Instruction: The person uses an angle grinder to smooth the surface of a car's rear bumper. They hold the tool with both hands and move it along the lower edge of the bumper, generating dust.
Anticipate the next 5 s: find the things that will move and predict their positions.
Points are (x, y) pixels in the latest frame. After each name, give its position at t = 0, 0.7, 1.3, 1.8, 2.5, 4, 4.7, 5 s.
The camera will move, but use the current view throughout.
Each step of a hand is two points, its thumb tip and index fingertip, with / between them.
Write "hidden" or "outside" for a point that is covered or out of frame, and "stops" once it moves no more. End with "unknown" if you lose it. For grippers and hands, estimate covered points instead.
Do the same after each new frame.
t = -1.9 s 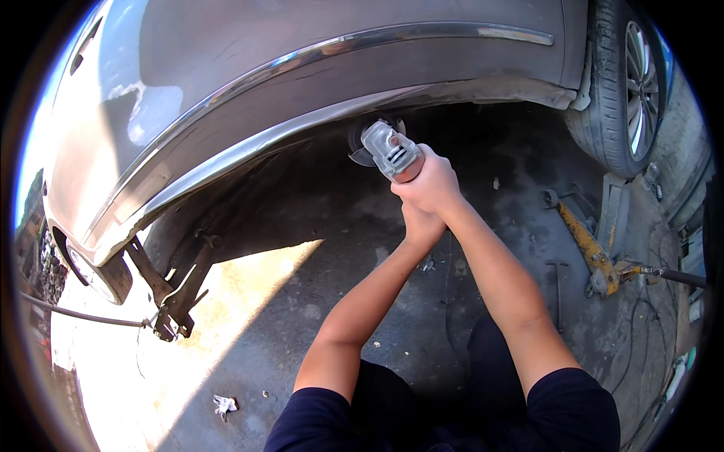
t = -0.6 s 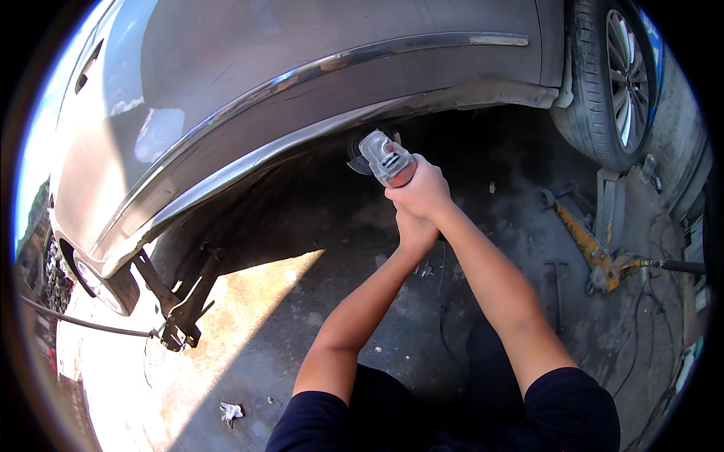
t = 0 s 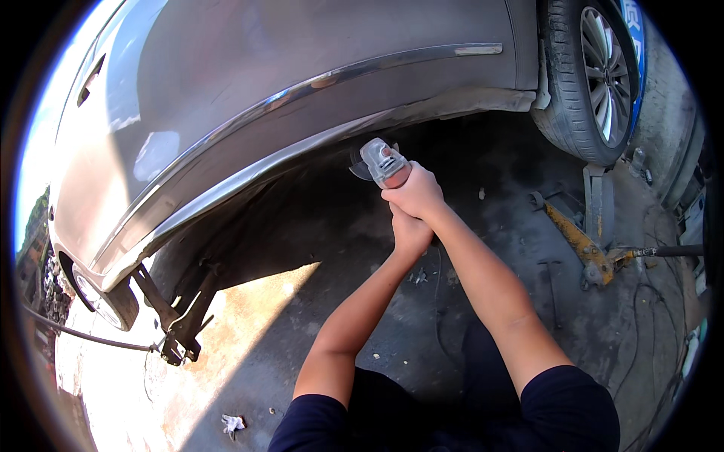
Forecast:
angle grinder: (387, 166) (403, 155) (378, 173) (351, 194) (362, 175) (368, 174) stops
left hand: (440, 207)/(409, 189) (452, 201)/(419, 185) (442, 206)/(414, 191) (410, 215)/(392, 202) (408, 203)/(391, 185) stops
right hand: (383, 194)/(402, 178) (398, 183)/(415, 168) (385, 202)/(398, 182) (361, 216)/(373, 193) (359, 200)/(374, 179) stops

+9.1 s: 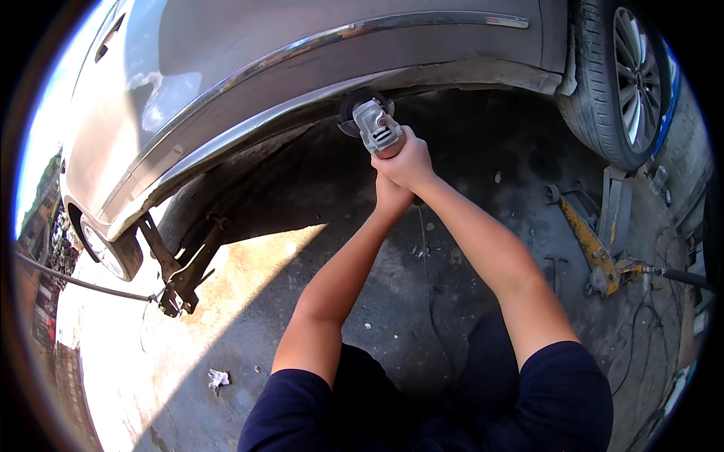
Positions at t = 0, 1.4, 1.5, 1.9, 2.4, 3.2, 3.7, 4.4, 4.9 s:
left hand: (419, 170)/(405, 150) (418, 168)/(401, 146) (417, 167)/(403, 149) (421, 175)/(394, 150) (417, 171)/(393, 148) (422, 174)/(389, 152) (423, 173)/(398, 148) (419, 174)/(396, 151) (427, 172)/(404, 149)

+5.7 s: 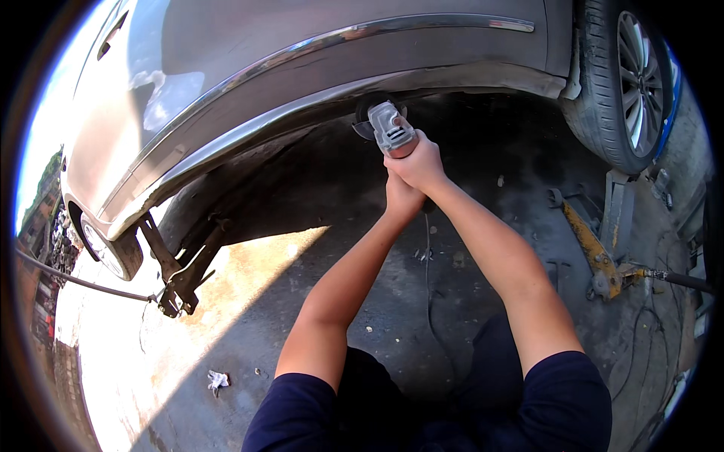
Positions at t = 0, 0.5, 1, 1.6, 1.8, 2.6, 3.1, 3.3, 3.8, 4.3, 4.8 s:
angle grinder: (394, 130) (373, 134) (384, 131) stops
left hand: (432, 174)/(410, 150) (420, 173)/(400, 152) (424, 174)/(397, 151) (425, 178)/(394, 152) (420, 176)/(392, 150) (421, 178)/(401, 155) (421, 178)/(395, 153) (425, 177)/(394, 155) (430, 174)/(408, 153) (430, 175)/(409, 153) (428, 175)/(400, 153)
right hand: (383, 156)/(401, 139) (370, 162)/(387, 142) (375, 157)/(392, 141) (378, 155)/(397, 140) (372, 157)/(390, 141) (371, 159)/(390, 141) (370, 159)/(388, 142) (378, 155)/(396, 141) stops

